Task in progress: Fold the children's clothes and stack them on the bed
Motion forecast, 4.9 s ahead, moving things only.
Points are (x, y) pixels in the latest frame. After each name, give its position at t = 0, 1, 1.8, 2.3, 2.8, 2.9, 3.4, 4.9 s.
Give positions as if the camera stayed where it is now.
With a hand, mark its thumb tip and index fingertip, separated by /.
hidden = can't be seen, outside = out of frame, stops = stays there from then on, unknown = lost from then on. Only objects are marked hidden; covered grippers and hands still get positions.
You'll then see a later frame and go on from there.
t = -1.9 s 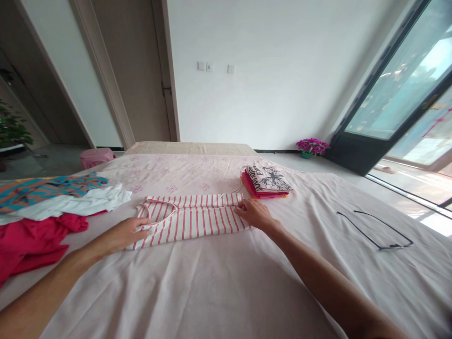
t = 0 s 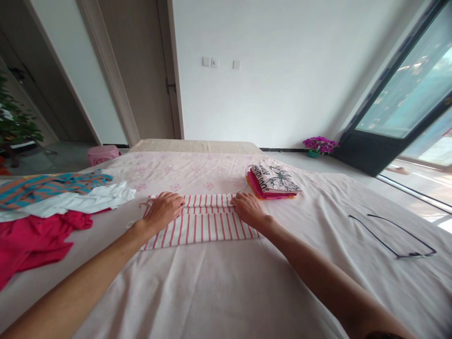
white shirt with red stripes: (202, 218) (201, 220) (195, 219) (193, 220) (194, 219) (196, 219) (217, 219) (214, 218)
left hand: (182, 207)/(183, 208) (182, 217)/(183, 202) unknown
right hand: (239, 204)/(235, 207) (221, 211)/(225, 197) (244, 207)/(244, 198) (246, 208)/(245, 198) unknown

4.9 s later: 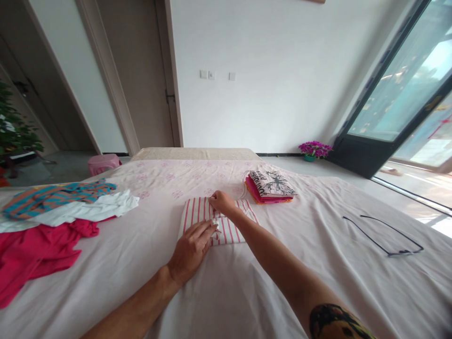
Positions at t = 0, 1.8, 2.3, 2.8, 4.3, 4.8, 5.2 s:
white shirt with red stripes: (215, 222) (203, 220) (220, 229) (223, 225) (212, 230) stops
left hand: (210, 237)/(219, 226) (186, 215)/(185, 208) (226, 215)/(215, 203) (207, 246)/(216, 224) (176, 220)/(188, 215) (213, 244)/(209, 225) (205, 250)/(215, 248)
right hand: (212, 201)/(212, 203) (189, 238)/(189, 223) (220, 200)/(214, 206) (227, 207)/(223, 205) (240, 211)/(239, 215) (218, 219)/(216, 206) (241, 211)/(239, 211)

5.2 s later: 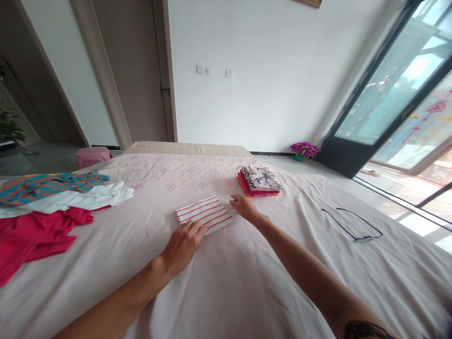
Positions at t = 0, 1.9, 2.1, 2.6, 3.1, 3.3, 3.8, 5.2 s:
white shirt with red stripes: (205, 216) (264, 169) (264, 170) (263, 173) stops
left hand: (198, 235)/(207, 233) (196, 225)/(206, 218) (196, 225)/(205, 219) (197, 225)/(206, 221) (195, 226)/(205, 224) (196, 227)/(205, 226) (195, 228)/(205, 228) (51, 194)/(47, 194)
right hand: (232, 202)/(230, 202) (270, 169)/(269, 167) (273, 172)/(271, 169) (272, 176)/(270, 175) (283, 175)/(286, 167) (265, 166)/(265, 160) (246, 175)/(244, 170) (222, 215)/(219, 206)

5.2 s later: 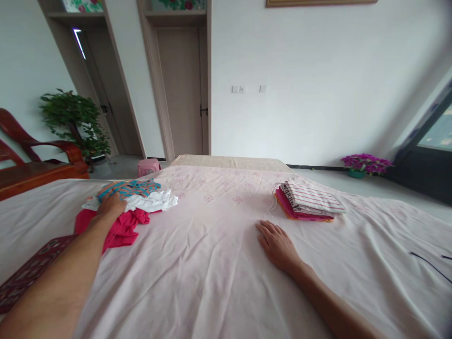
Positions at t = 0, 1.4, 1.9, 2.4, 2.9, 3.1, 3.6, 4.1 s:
teal and orange striped shirt: (128, 189) (213, 228) stops
left hand: (126, 198)/(123, 198) (194, 227)/(195, 219) stops

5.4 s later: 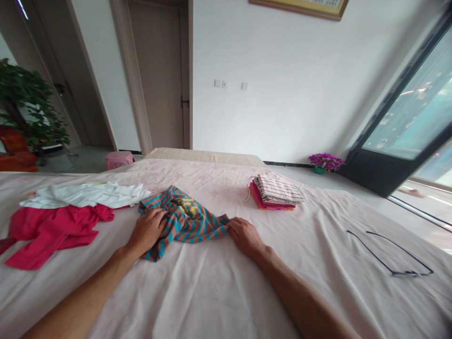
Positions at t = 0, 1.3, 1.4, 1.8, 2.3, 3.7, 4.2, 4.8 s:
left hand: (165, 219)/(168, 212) (172, 222)/(176, 216) (174, 225)/(179, 218) (182, 255)/(191, 242) (158, 212)/(159, 208) (167, 219)/(167, 224) stops
right hand: (230, 228)/(226, 230) (246, 225)/(236, 216) (246, 225)/(236, 216) (246, 225)/(235, 216) (243, 222)/(236, 217) unknown

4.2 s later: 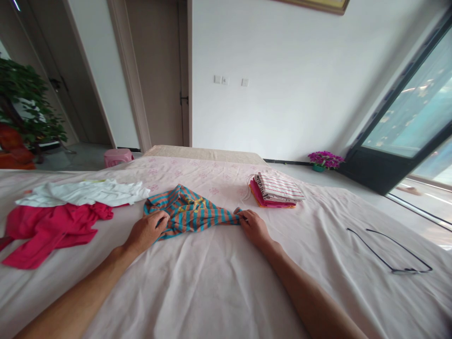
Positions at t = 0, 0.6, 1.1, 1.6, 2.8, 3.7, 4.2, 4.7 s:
teal and orange striped shirt: (189, 211) (189, 211) (189, 212) (189, 212) (189, 212) (189, 212) (205, 218) (204, 219)
left hand: (167, 218)/(168, 223) (167, 218)/(168, 222) (167, 218)/(168, 222) (167, 218)/(169, 222) (167, 218)/(168, 222) (172, 213)/(175, 215) (184, 228)/(191, 225) (167, 221)/(171, 213)
right hand: (242, 219)/(237, 217) (242, 220)/(236, 217) (242, 220)/(237, 217) (242, 220)/(236, 217) (242, 222)/(236, 217) (243, 217)/(239, 214) (242, 217)/(238, 210) (220, 254)/(210, 250)

